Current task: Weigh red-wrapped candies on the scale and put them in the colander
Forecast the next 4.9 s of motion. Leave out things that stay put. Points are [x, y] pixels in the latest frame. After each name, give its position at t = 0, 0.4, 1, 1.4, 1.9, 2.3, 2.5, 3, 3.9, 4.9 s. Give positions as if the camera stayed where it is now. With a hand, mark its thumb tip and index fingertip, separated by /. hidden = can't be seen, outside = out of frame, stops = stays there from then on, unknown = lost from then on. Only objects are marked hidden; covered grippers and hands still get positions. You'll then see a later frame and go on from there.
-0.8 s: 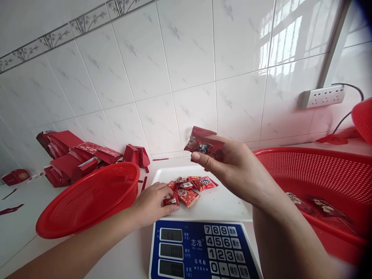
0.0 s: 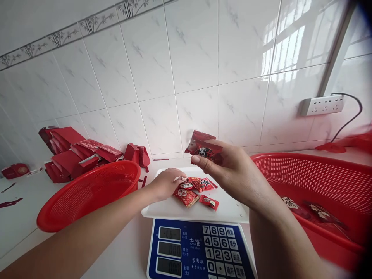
maroon candy packet with white label: hidden hidden [172, 188] [167, 180] [166, 200] stops
red candy packet with black and white lettering: [206, 184] [206, 184] [206, 184] [206, 184] [206, 184] [203, 187] [201, 188] [204, 189] [202, 189] [200, 190]
small red candy with white label: [209, 202] [209, 202] [209, 202] [209, 202] [209, 202] [205, 201] [202, 200] [197, 198] [199, 202] hidden
left hand: [181, 180]/[190, 183] [176, 181]/[185, 185] [172, 184]/[174, 187] [164, 173]/[167, 175] [194, 191]/[191, 178] unknown

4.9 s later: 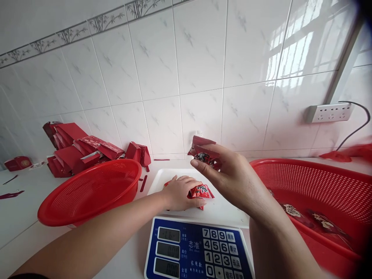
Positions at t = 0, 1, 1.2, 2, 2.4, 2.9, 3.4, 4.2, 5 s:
dark red candy packet with black print: [205, 152] [204, 152] [204, 153] [205, 152] [204, 153] [203, 154] [203, 153] [202, 156] [157, 189]
maroon candy packet with white label: [167, 200] [167, 200] [167, 200] [167, 200] [167, 200] [167, 200] [170, 197] [168, 189] hidden
small orange-red candy with gold lettering: hidden [172, 185] [172, 184] [172, 179] [172, 177] [178, 186] [179, 196] stops
left hand: [209, 203]/[205, 187] [171, 183]/[179, 179] [166, 187]/[174, 184] [164, 172]/[171, 172] [172, 181]/[174, 180] [181, 188]/[175, 187] [174, 197]/[169, 194] [169, 191]/[169, 177] [162, 195]/[166, 173]
right hand: [193, 159]/[189, 153] [192, 159]/[188, 153] [191, 159]/[188, 154] [193, 159]/[188, 152] [192, 159]/[188, 153] [191, 161]/[187, 153] [191, 160]/[187, 153] [191, 162]/[186, 154] [162, 202]/[146, 189]

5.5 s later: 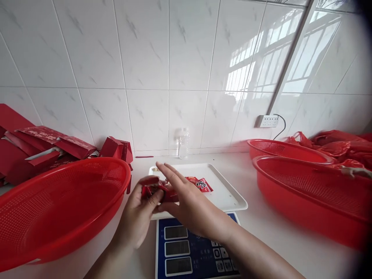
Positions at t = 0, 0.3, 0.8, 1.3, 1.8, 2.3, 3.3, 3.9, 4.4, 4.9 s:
dark red candy packet with black print: [157, 190] [131, 177] [129, 178] [132, 175] [129, 178] stops
maroon candy packet with white label: hidden [157, 194] [157, 194] [157, 194] [162, 194] [146, 176] [141, 187] stops
red candy packet with black and white lettering: [202, 185] [202, 185] [202, 185] [202, 185] hidden hidden [193, 183] [210, 171] hidden hidden
small red candy with white label: [202, 200] [202, 200] [202, 200] [202, 200] [202, 200] [202, 200] [202, 200] [202, 200] [202, 200] [209, 193]
small orange-red candy with gold lettering: [163, 193] [163, 193] [165, 195] [156, 176] [149, 183] [150, 187] hidden hidden hidden hidden
left hand: [158, 186]/[155, 177] [135, 177]/[134, 172] [135, 176]/[132, 173] [137, 174]/[140, 170] [139, 175]/[133, 175] [137, 173]/[139, 171] [139, 175]/[137, 174] [141, 174]/[138, 174] stops
right hand: [164, 204]/[155, 162] [174, 180]/[168, 161] [162, 194]/[160, 200] [151, 173]/[149, 177] [171, 192]/[160, 191] [152, 184]/[154, 173] [194, 195]/[183, 175] [210, 177]/[203, 165] [246, 172]/[242, 165] [207, 196]/[200, 190]

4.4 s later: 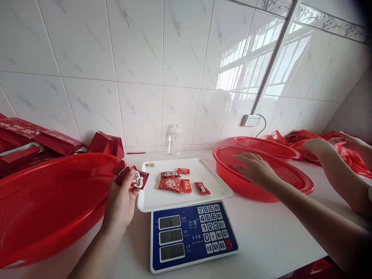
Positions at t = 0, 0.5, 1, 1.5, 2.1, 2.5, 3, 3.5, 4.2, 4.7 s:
small maroon candy with white label: [170, 174] [170, 174] [170, 174] [170, 174] [170, 174] [170, 174] [170, 174] [170, 174] [167, 173] [205, 155]
right hand: [233, 165]/[230, 159] [199, 187]/[192, 183] [232, 164]/[225, 158] [189, 187]/[179, 184] unknown

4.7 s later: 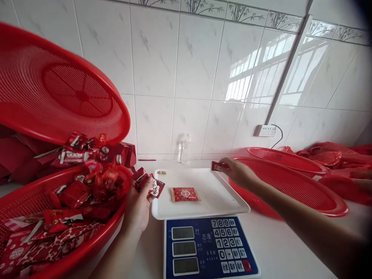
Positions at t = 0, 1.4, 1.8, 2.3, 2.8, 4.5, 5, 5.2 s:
red and gold patterned candy packet: [185, 195] [164, 183] [165, 183] [187, 185] hidden hidden hidden hidden
left hand: [154, 177]/[148, 175] [154, 176]/[148, 174] [154, 176]/[147, 174] [154, 177]/[148, 176] [158, 179]/[152, 178] [94, 209]/[81, 205] [91, 206]/[88, 201] [88, 188]/[85, 181]
right hand: [220, 168]/[219, 167] [165, 189]/[161, 184] [170, 188]/[165, 184] [192, 189]/[187, 186] [248, 172]/[244, 168] [224, 160]/[216, 154] [234, 158]/[224, 153] [232, 160]/[222, 154]

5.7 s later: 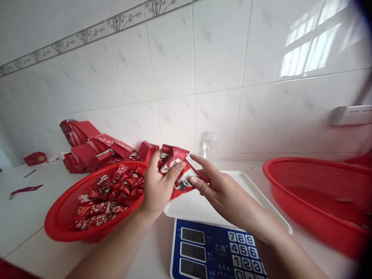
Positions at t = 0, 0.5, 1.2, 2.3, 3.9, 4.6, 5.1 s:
red, yellow and white candy packet: [186, 180] [208, 176] [209, 183] [209, 183] [209, 183] [203, 178] [208, 182]
red candy packet with large white label: [173, 158] [172, 158] [202, 177] [221, 204] stops
dark red and black candy packet: hidden hidden [196, 192] [190, 176] [201, 192] [203, 194] [201, 197]
left hand: [182, 159]/[176, 153] [180, 154]/[175, 159] [197, 164]/[203, 170] [190, 169]/[189, 162] [202, 185]/[198, 186] [208, 195]/[209, 190] [144, 181]/[147, 180]
right hand: [190, 175]/[186, 157] [217, 170]/[208, 163] [204, 167]/[207, 167] [216, 164]/[213, 167] [215, 175]/[216, 179] [214, 190]/[205, 175] [214, 185]/[208, 170]

